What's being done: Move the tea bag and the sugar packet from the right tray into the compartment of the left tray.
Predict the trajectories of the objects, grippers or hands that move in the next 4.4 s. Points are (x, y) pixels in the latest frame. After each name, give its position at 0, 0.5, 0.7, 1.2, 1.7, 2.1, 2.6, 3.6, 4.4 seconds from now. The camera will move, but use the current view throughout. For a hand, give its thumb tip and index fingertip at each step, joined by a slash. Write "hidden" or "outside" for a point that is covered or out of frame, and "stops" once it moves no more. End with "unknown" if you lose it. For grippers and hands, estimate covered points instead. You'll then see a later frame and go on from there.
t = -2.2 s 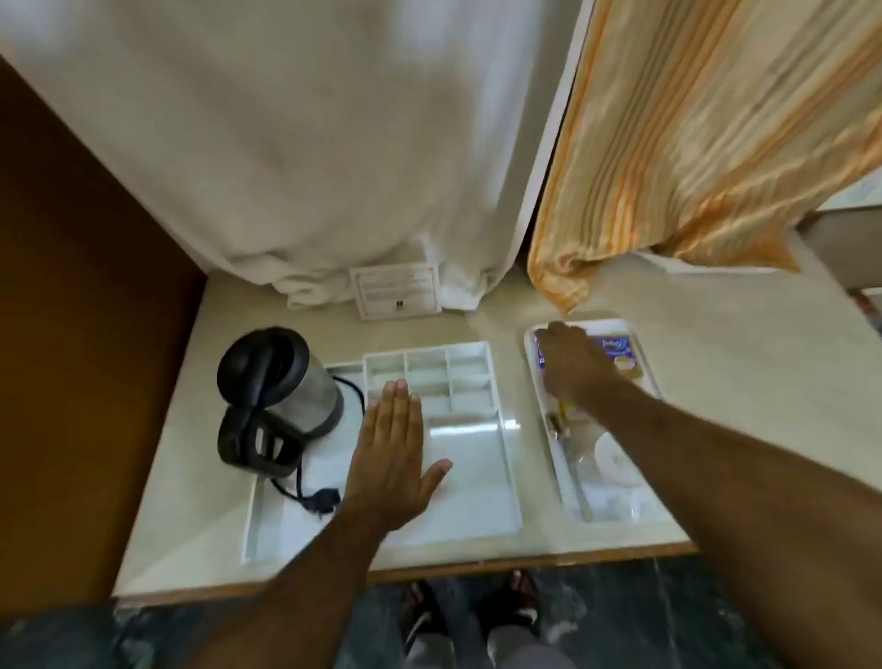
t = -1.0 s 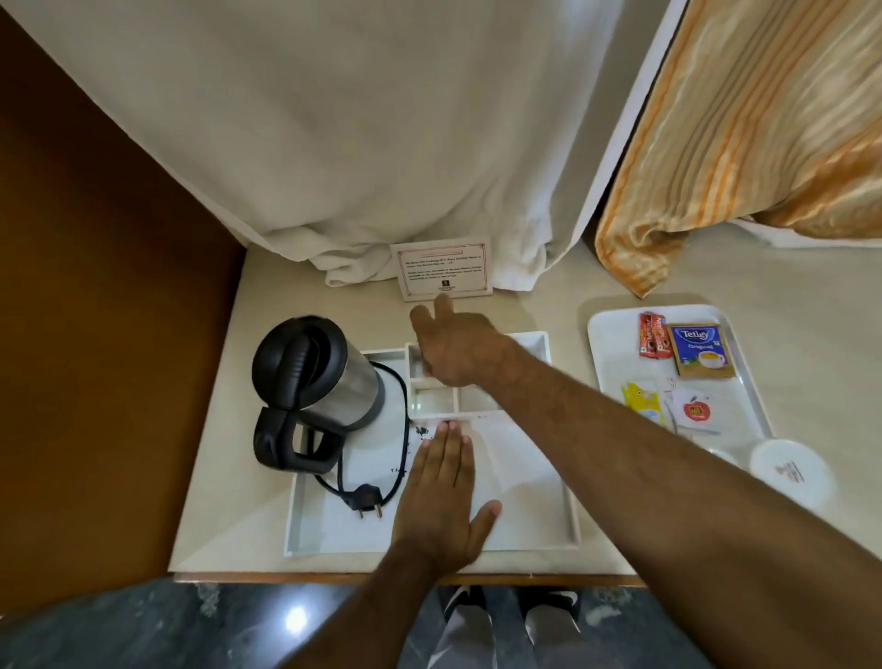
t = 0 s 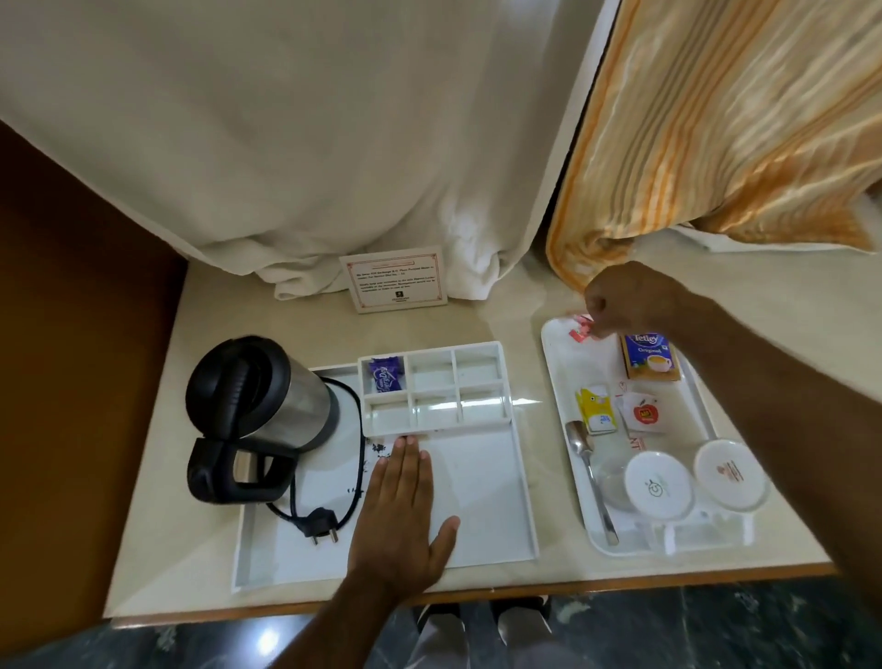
red coffee sachets: (582, 327) (430, 373) (432, 364) stops
blue Tetley tea bag: (649, 355) (649, 355) (649, 355) (643, 346) (465, 347) (464, 345) (470, 352) (480, 365) (480, 365)
yellow sachet: (595, 410) (595, 410) (595, 410) (595, 410) hidden hidden hidden (592, 406) (392, 409)
right hand: (598, 338)/(605, 325) (438, 364)/(433, 348) (512, 331)/(507, 303) (660, 380)/(651, 341) (479, 364)/(463, 340) (476, 365)/(466, 332) (475, 369)/(468, 336) (607, 417)/(593, 395) (402, 379)/(392, 337)

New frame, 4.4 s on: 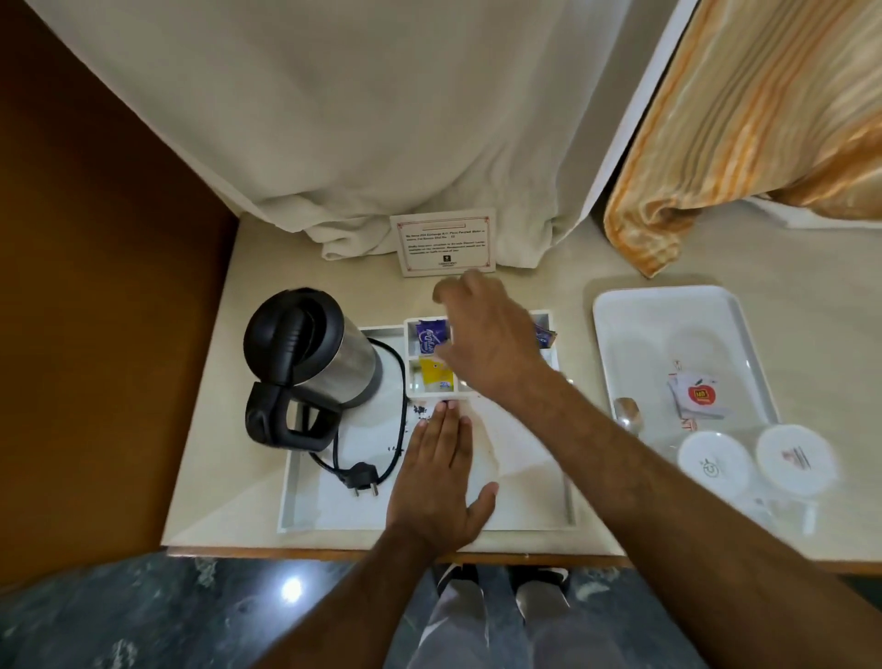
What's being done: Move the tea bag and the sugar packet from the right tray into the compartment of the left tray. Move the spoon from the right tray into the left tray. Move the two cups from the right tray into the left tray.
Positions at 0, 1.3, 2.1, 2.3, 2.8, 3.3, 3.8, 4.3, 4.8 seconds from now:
white sugar packet with red logo: (699, 395) (471, 375) (479, 370) stops
metal spoon: (630, 417) (630, 417) (643, 470) (625, 401) (546, 460) (532, 406) (548, 452) (548, 452) hidden
white cup with grey stamp: (712, 466) (712, 466) (712, 466) (712, 466) (712, 466) (712, 466) (756, 483) (802, 500) (432, 450)
white cup with red stamp: (794, 463) (794, 463) (794, 463) (794, 463) (794, 463) (794, 463) (794, 463) (759, 453) (489, 435)
left hand: (491, 481)/(459, 417) (491, 481)/(461, 416) (491, 480)/(461, 417) (491, 480)/(462, 416) (491, 479)/(462, 417) (492, 480)/(462, 417) (522, 486)/(485, 425) (710, 498)/(671, 404) (456, 476)/(430, 396)
right hand: (448, 342)/(440, 298) (484, 364)/(474, 358) (625, 420)/(632, 403) (630, 378)/(630, 393) (530, 411)/(531, 404) (523, 433)/(535, 410) (682, 454)/(694, 427) (737, 492)/(750, 403) (491, 470)/(488, 389)

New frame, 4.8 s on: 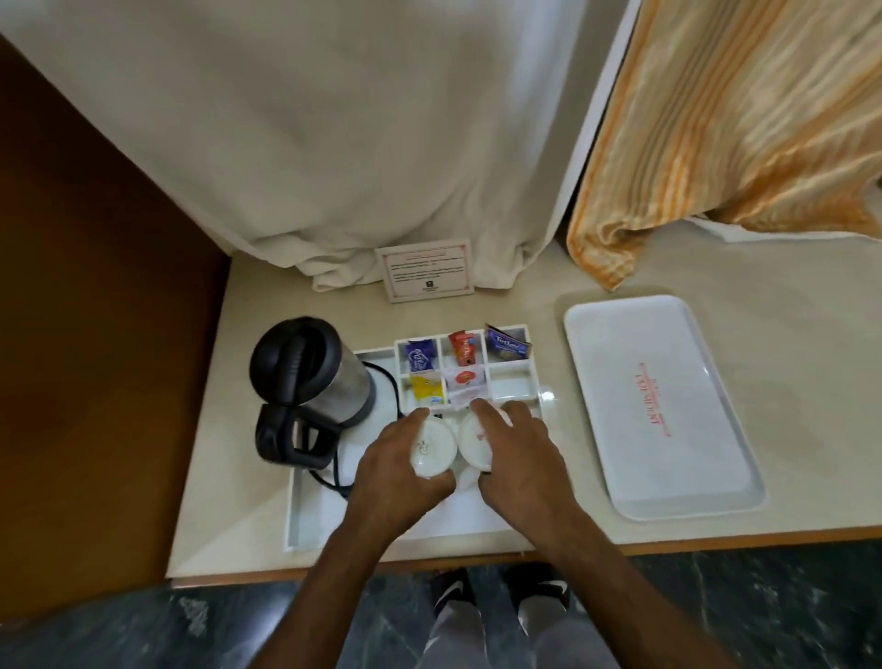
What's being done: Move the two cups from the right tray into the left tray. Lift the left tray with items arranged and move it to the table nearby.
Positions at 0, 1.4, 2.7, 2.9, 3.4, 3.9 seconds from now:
small dark blue sachet: (422, 355) (420, 366) outside outside outside outside
red coffee sachets: (463, 348) (470, 355) outside outside outside outside
blue Tetley tea bag: (507, 343) (514, 354) outside outside outside outside
yellow sachet: (426, 388) (424, 403) outside outside outside outside
white sugar packet with red logo: (466, 381) (472, 392) outside outside outside outside
metal spoon: hidden (536, 495) outside outside outside outside
white cup with grey stamp: (431, 447) (411, 472) outside outside outside outside
white cup with red stamp: (480, 439) (499, 457) outside outside outside outside
white tray with compartments: (420, 441) (423, 457) outside outside outside outside
steel and black electric kettle: (311, 382) (313, 391) outside outside outside outside
left hand: (453, 479)/(424, 409) (304, 461)/(298, 463) outside outside outside outside
right hand: (484, 472)/(476, 398) (529, 420)/(542, 430) outside outside outside outside

